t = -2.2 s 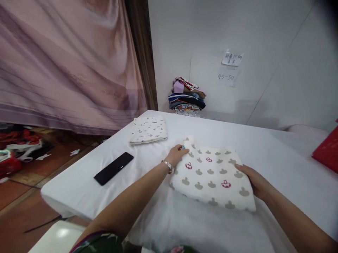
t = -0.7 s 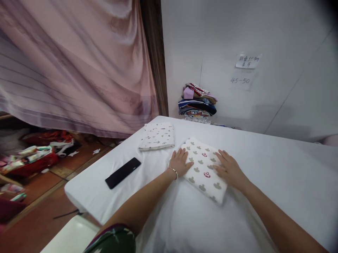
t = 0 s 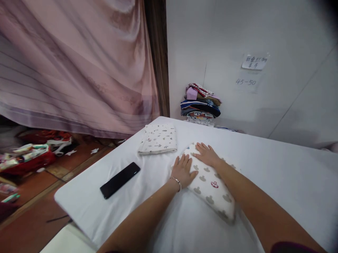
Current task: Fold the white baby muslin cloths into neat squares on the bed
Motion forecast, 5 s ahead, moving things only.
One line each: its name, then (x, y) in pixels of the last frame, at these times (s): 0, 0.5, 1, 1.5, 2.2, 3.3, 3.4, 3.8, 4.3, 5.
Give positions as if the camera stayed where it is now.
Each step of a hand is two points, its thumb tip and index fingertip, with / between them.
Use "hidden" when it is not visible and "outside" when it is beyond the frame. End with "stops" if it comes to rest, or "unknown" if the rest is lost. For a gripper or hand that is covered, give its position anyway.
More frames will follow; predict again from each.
left hand: (197, 171)/(192, 159) (197, 171)/(192, 159) (197, 171)/(193, 160) (197, 170)/(193, 159) (196, 169)/(192, 159) (180, 161)/(176, 157) (180, 160)/(176, 159) (183, 159)/(180, 162) (184, 145)/(177, 142) (181, 165)/(177, 165)
right hand: (194, 154)/(195, 146) (204, 158)/(205, 151) (227, 169)/(228, 159) (216, 188)/(213, 172) unknown

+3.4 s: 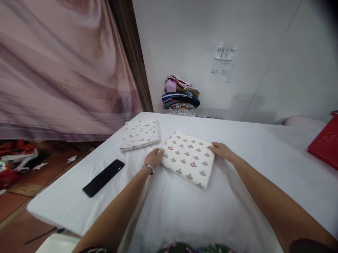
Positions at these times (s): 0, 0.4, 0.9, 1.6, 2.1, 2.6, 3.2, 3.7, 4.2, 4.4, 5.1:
white muslin cloth with mushroom print: (188, 157) (189, 158) (185, 162) (185, 163) (184, 164) (184, 165) (182, 165) (185, 165) (195, 168) (196, 170) (204, 172)
left hand: (162, 150)/(160, 150) (165, 149)/(163, 152) (165, 136)/(159, 134) (163, 154)/(161, 155) (165, 152)/(159, 150) (165, 160)/(162, 161) (165, 160)/(162, 161) (167, 157)/(163, 157) (190, 156)/(180, 147) (195, 159)/(184, 149) (204, 166)/(193, 155)
right hand: (209, 146)/(212, 142) (205, 147)/(208, 146) (209, 160)/(211, 152) (203, 151)/(204, 151) (204, 162)/(202, 165) (199, 154)/(197, 160) (199, 157)/(200, 154) (200, 157)/(200, 153) (202, 160)/(199, 148) (204, 164)/(200, 151) (199, 186)/(201, 158)

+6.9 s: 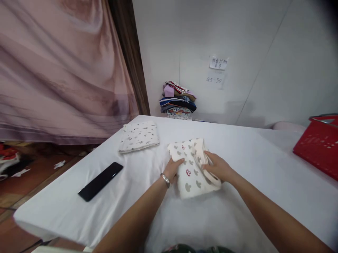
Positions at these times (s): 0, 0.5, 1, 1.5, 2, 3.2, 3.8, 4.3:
white muslin cloth with mushroom print: (193, 167) (190, 165) (191, 163) (191, 163) (191, 163) (191, 166) (196, 164) (229, 170)
left hand: (186, 158)/(183, 154) (177, 159)/(174, 154) (196, 177)/(194, 163) (204, 181)/(208, 172) (207, 186)/(210, 173) (173, 158)/(169, 158) (193, 158)/(189, 155) (223, 173)/(219, 154)
right hand: (204, 164)/(205, 151) (212, 166)/(211, 155) (216, 167)/(215, 160) (219, 169)/(217, 168) (216, 175)/(215, 176) (203, 158)/(209, 151) (200, 156)/(194, 140) (226, 167)/(228, 142)

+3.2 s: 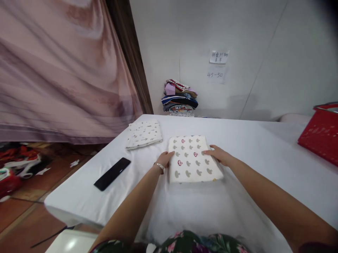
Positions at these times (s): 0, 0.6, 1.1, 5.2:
white muslin cloth with mushroom print: (193, 159) (196, 156) (227, 159) hidden
white muslin cloth with small plant print: (144, 134) (144, 134) (144, 134) (162, 136)
left hand: (175, 152)/(172, 152) (194, 151)/(190, 149) (222, 163)/(218, 146) (167, 138)/(167, 134)
right hand: (204, 151)/(210, 145) (200, 149)/(194, 134) (225, 157)/(227, 135) (199, 172)/(196, 171)

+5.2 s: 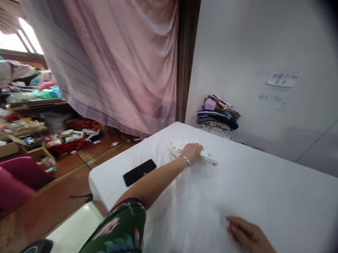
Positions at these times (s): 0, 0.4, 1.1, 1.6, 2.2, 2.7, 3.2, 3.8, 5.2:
white muslin cloth with small plant print: (193, 150) (250, 226) (276, 245) outside (249, 223) (246, 216) (241, 197) (242, 186) (209, 190)
left hand: (200, 156)/(201, 152) outside (238, 225)/(239, 200) (225, 222)/(221, 207) (195, 167)/(191, 168) outside unknown
right hand: (238, 224)/(230, 218) (263, 234)/(255, 219) outside/(299, 232) outside outside outside outside (283, 206)/(281, 203) (265, 236)/(280, 250)

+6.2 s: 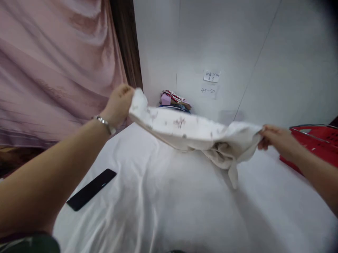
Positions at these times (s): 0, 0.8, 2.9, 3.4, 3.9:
white muslin cloth with small plant print: (195, 135) (177, 172) hidden hidden (206, 143)
left hand: (136, 92)/(133, 95) (209, 204)/(215, 204) unknown
right hand: (258, 131)/(260, 137) (226, 187)/(225, 166) unknown

